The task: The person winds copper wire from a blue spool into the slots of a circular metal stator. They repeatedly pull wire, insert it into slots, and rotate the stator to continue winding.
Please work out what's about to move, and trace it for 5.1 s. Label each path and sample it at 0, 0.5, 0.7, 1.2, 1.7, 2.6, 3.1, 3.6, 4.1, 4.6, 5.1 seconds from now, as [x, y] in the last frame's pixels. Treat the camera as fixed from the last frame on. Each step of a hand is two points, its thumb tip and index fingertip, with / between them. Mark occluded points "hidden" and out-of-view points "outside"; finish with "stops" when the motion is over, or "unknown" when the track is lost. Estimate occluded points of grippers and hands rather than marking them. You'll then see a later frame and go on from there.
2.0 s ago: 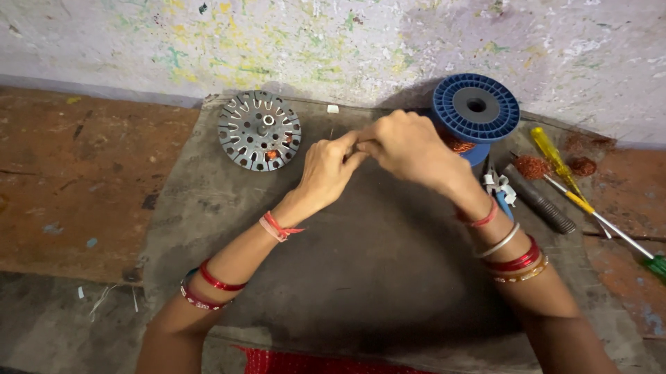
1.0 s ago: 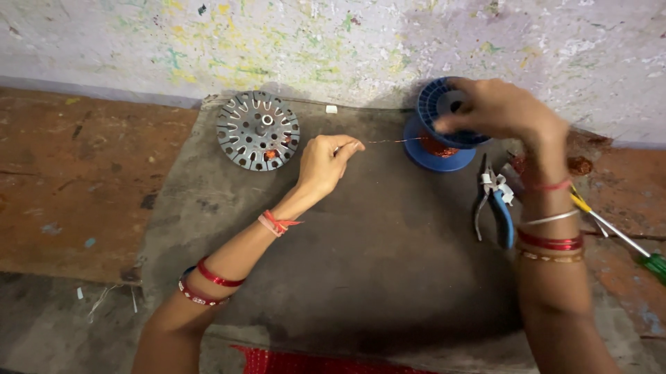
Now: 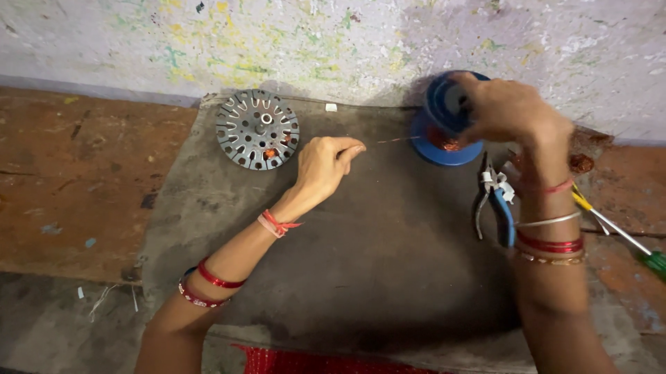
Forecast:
right hand: [458, 141]/[460, 77] [430, 118]/[455, 74] [454, 141]/[458, 82] [466, 142]/[454, 86] [458, 142]/[450, 87] [434, 129]/[451, 82] [469, 140]/[460, 84] [470, 143]/[463, 90] [475, 140]/[467, 90] [462, 143]/[460, 91] [445, 139]/[451, 90]

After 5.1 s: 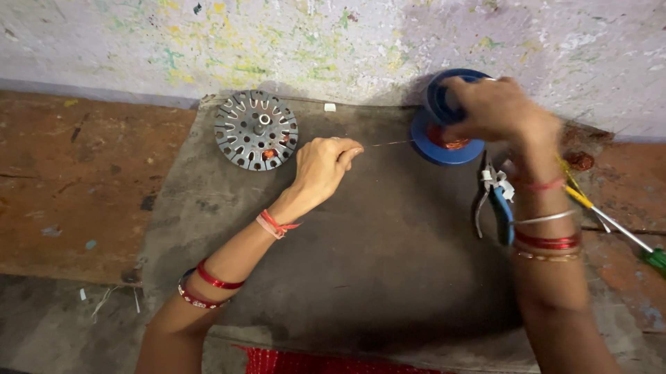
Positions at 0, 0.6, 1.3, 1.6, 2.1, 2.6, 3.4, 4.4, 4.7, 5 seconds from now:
blue spool of copper wire: [454, 116] [439, 113] [442, 113] [441, 115] [454, 114] stops
round slotted metal stator: [256, 130] [256, 130] [256, 130] [263, 129] [286, 132] stops
thin copper wire strand: [388, 143] hidden hidden hidden [397, 130] [397, 130] [330, 137] [320, 152] [321, 149] [331, 136]
left hand: [357, 149]/[361, 149] [356, 148]/[358, 131] [284, 140]/[260, 76] [293, 113]/[270, 89] [271, 95]/[287, 95] [278, 93]/[287, 96] [295, 102]/[292, 95] [289, 99]/[288, 94] stops
right hand: [442, 135]/[448, 86] [439, 143]/[433, 84] [425, 129]/[440, 94] [426, 132]/[428, 88] [463, 135]/[449, 93] [327, 139]/[322, 111] [334, 138]/[335, 134] [323, 154]/[326, 153] [326, 150]/[327, 147] [337, 135]/[340, 131]

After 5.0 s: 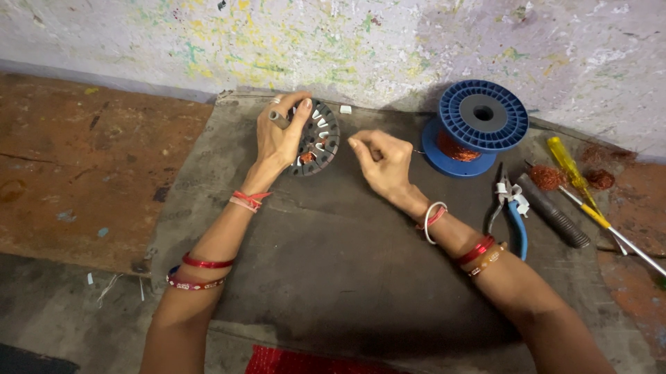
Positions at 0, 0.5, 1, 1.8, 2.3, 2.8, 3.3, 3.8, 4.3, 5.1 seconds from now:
thin copper wire strand: [347, 140] [353, 140] [355, 136] [329, 141] [342, 141] [342, 144] [351, 152] [367, 132] [357, 146] [339, 150]
left hand: [308, 103]/[305, 97] [303, 99]/[304, 96] [309, 100]/[306, 96] [307, 103]/[306, 98] [313, 107]/[310, 98] [307, 101]/[306, 97] [307, 101]/[305, 96] [298, 98]/[299, 97] [292, 93]/[298, 97] [294, 94]/[299, 97]
right hand: [353, 140]/[356, 136] [363, 139]/[368, 145] [368, 136]/[375, 143] [342, 159]/[329, 143] [348, 143]/[350, 138] [354, 155]/[344, 144] [366, 147]/[359, 150] [385, 133]/[380, 136] [363, 145]/[382, 94] [343, 157]/[339, 120]

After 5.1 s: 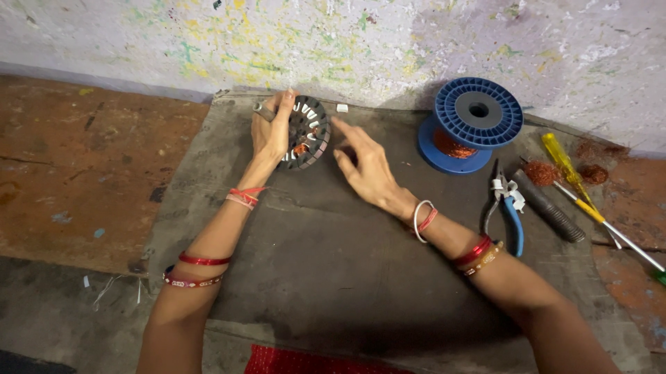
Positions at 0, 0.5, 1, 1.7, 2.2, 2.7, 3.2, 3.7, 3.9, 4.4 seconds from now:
thin copper wire strand: [335, 148] [334, 142] [352, 125] [352, 125] [354, 127] [347, 133] [340, 139] [332, 145] [336, 140] [349, 128]
left hand: [289, 92]/[294, 96] [289, 92]/[294, 95] [294, 94]/[295, 96] [310, 107]/[304, 96] [289, 93]/[292, 97] [287, 92]/[291, 96] [289, 92]/[292, 97] [290, 93]/[293, 96] [298, 97]/[296, 95] [310, 106]/[308, 96]
right hand: [339, 154]/[335, 117] [341, 143]/[341, 137] [360, 126]/[359, 125] [361, 127]/[362, 124] [370, 122]/[369, 123] [347, 150]/[344, 125] [341, 155]/[329, 121] [337, 147]/[339, 141] [343, 142]/[346, 137] [356, 129]/[358, 128]

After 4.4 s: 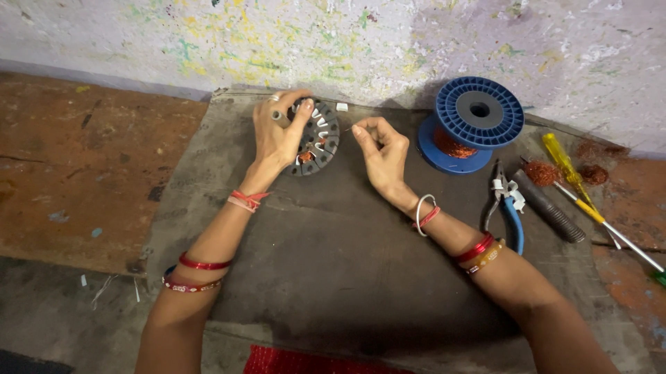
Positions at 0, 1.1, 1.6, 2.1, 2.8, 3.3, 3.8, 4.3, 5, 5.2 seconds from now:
round slotted metal stator: [304, 135] [296, 132] [281, 122] [284, 124] [291, 128] [293, 130] [290, 130] stops
thin copper wire strand: [349, 128] [353, 124] [353, 123] [343, 132] [330, 144] [340, 136] [346, 130] [346, 128] [337, 137] [335, 139]
left hand: [310, 105]/[308, 96] [286, 91]/[293, 94] [267, 85]/[270, 83] [273, 88]/[272, 84] [294, 96]/[288, 84] [307, 103]/[296, 87] [302, 103]/[295, 88] [271, 89]/[276, 85] [276, 89]/[278, 85] [283, 92]/[281, 85]
right hand: [356, 128]/[358, 128] [367, 122]/[366, 124] [365, 124]/[367, 125] [325, 187]/[296, 180] [338, 151]/[333, 136] [347, 137]/[350, 134] [355, 130]/[357, 130] [358, 129]/[359, 129] [348, 150]/[342, 125] [336, 174]/[307, 151]

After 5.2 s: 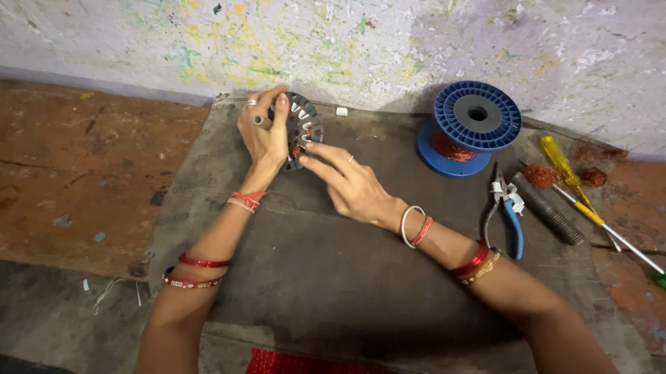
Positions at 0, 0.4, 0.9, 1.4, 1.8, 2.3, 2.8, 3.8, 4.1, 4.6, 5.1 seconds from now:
left hand: [284, 97]/[282, 90] [298, 103]/[292, 91] [306, 107]/[297, 92] [307, 108]/[297, 92] [293, 101]/[290, 90] [286, 98]/[290, 90] [276, 93]/[283, 89] [272, 92]/[276, 90] [281, 96]/[279, 91] [304, 105]/[294, 91] [307, 109]/[298, 93]
right hand: [336, 177]/[307, 155] [334, 156]/[332, 134] [337, 151]/[337, 146] [347, 136]/[351, 136] [350, 135]/[353, 136] [351, 135]/[357, 137] [355, 143]/[363, 148] [343, 161]/[335, 146] [342, 164]/[324, 130] [335, 151]/[336, 143] [345, 140]/[349, 140]

